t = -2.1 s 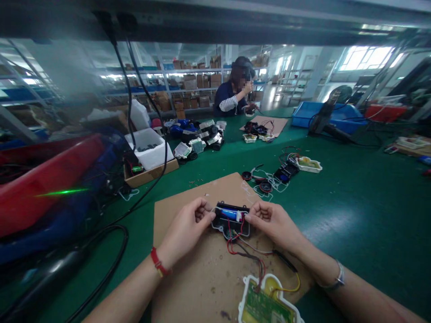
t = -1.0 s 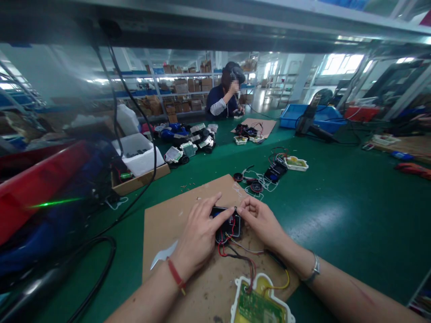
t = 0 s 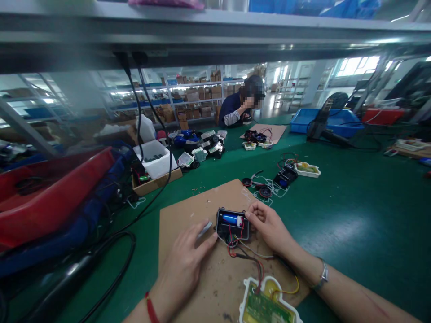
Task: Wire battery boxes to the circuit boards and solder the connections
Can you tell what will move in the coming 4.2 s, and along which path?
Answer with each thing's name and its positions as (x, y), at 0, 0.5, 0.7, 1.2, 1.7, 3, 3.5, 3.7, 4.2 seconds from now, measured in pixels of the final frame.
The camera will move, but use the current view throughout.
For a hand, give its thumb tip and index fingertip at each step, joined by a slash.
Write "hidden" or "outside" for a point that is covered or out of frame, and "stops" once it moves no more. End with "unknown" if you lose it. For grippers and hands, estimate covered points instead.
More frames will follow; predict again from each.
left hand: (200, 246)/(218, 235) (203, 249)/(219, 236) (209, 252)/(225, 239) (214, 259)/(233, 247) (221, 254)/(240, 239) (232, 251)/(253, 238) (229, 249)/(242, 237) (230, 250)/(242, 238) (232, 249)/(253, 234)

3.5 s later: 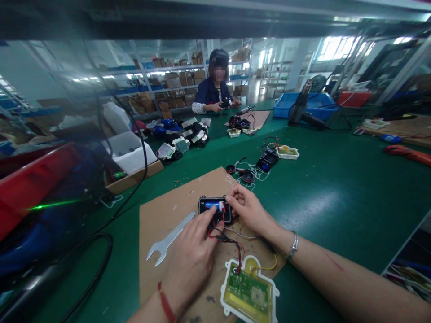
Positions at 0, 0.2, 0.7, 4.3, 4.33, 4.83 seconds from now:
black battery box with blue cell: (215, 210) (216, 210) (216, 209) (235, 129) stops
black battery box with blue cell: (267, 161) (267, 161) (267, 161) (266, 160) (266, 160) (310, 123)
left hand: (211, 236)/(223, 222) (212, 237)/(224, 223) (214, 235)/(233, 219) (185, 236)/(196, 231) (185, 236)/(197, 231) (182, 238)/(195, 235)
right hand: (225, 197)/(229, 200) (225, 198)/(230, 200) (227, 194)/(231, 199) (265, 148)/(273, 145) (266, 148)/(272, 146) (319, 109)/(316, 115)

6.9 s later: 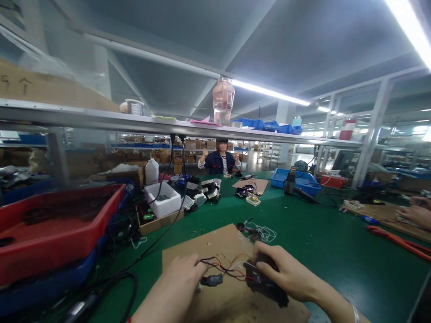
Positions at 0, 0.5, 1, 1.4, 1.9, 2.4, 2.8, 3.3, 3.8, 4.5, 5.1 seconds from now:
black battery box with blue cell: (265, 282) (239, 266) (239, 272) (239, 269) (236, 259) (240, 259) (241, 259) (240, 258) (240, 258) (241, 264) (241, 271)
circuit board in white housing: (197, 284) (203, 294) (211, 306) (217, 315) (220, 313) outside outside stops
round black cap: (240, 227) (240, 227) (240, 227) (240, 227) (240, 227) (240, 227) (240, 227) (240, 227) (240, 227) (240, 227) (229, 219)
left hand: (194, 280)/(207, 281) (203, 296)/(223, 280) unknown
right hand: (257, 262)/(259, 267) (244, 250)/(244, 251) (256, 277)/(255, 271) (244, 254)/(237, 243) (235, 247)/(241, 250) (236, 242)/(242, 249) (239, 239)/(241, 250) (253, 220)/(249, 227) (256, 219)/(253, 218) (242, 259)/(242, 253) (236, 261)/(231, 259)

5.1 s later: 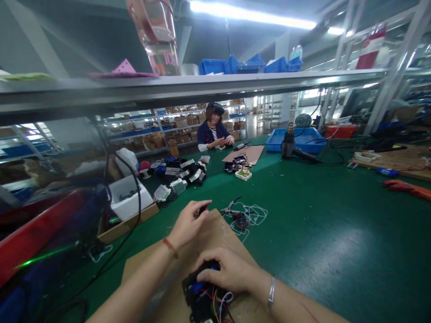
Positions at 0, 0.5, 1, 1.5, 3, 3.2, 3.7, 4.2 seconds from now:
black battery box with blue cell: (204, 289) (196, 274) (193, 283) (196, 282) (199, 279) (199, 281) stops
round black cap: (201, 211) (179, 269) (179, 279) (177, 276) (181, 281) (176, 280) (178, 276) (178, 277)
left hand: (208, 212)/(210, 204) (177, 286)/(176, 287) (175, 290)/(181, 269) (173, 295)/(181, 278) (171, 299)/(183, 278) (174, 294)/(174, 262) stops
right hand: (198, 276)/(193, 273) (196, 258)/(198, 260) (196, 273)/(191, 265) (194, 266)/(193, 266) (192, 265)/(195, 269) (192, 268)/(194, 267) (194, 270)/(193, 265) (192, 273)/(192, 267)

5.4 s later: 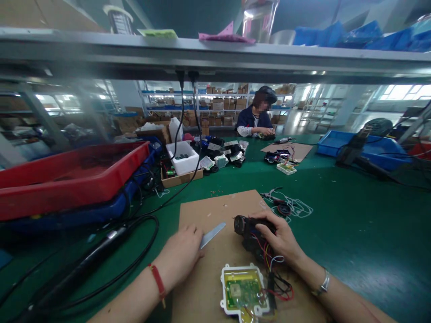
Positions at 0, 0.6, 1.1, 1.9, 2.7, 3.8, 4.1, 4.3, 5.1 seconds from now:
black battery box with blue cell: (256, 233) (253, 237) (252, 238) (255, 249) (258, 234) (264, 230) (263, 233) (261, 231) (262, 243)
flat silver wrench: (206, 239) (200, 241) (201, 246) (217, 252) (212, 230) hidden hidden hidden (203, 234)
round black cap: (239, 224) (239, 228) (238, 234) (238, 241) (244, 230) hidden hidden hidden hidden
round black cap: (283, 209) (283, 209) (283, 209) (283, 209) (283, 209) (283, 209) (288, 210) (287, 212) (247, 232)
left hand: (200, 251)/(203, 243) (208, 236)/(209, 238) (210, 245)/(210, 252) (218, 239)/(211, 264) (218, 230)/(215, 222) (247, 205)/(251, 208) (291, 213)/(299, 211) (292, 211)/(301, 210) (251, 240)/(253, 237)
right hand: (255, 224)/(250, 220) (257, 231)/(251, 223) (261, 243)/(250, 228) (255, 249)/(250, 234) (251, 230)/(253, 221) (260, 240)/(258, 216) (260, 243)/(257, 220) (260, 243)/(257, 221) (268, 256)/(253, 223)

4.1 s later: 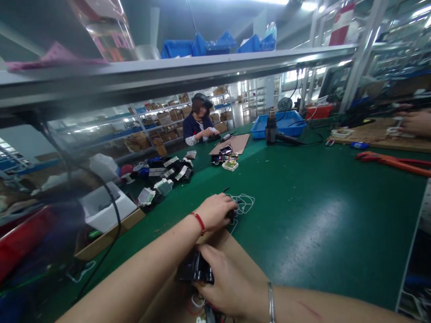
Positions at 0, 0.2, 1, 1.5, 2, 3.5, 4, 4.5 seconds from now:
black battery box with blue cell: (197, 268) (196, 266) (193, 288) (194, 293) stops
round black cap: (231, 214) (232, 215) (180, 279) (181, 286) (183, 279) (184, 284) (184, 280) (185, 279)
left hand: (229, 220)/(235, 214) (231, 216)/(238, 210) (171, 300)/(172, 296) (177, 305)/(178, 285) (174, 304)/(183, 286) (176, 304)/(181, 279) (174, 302)/(177, 277) (170, 305)/(186, 278)
right hand: (196, 284)/(188, 257) (197, 283)/(189, 256) (205, 297)/(177, 270) (208, 300)/(181, 271) stops

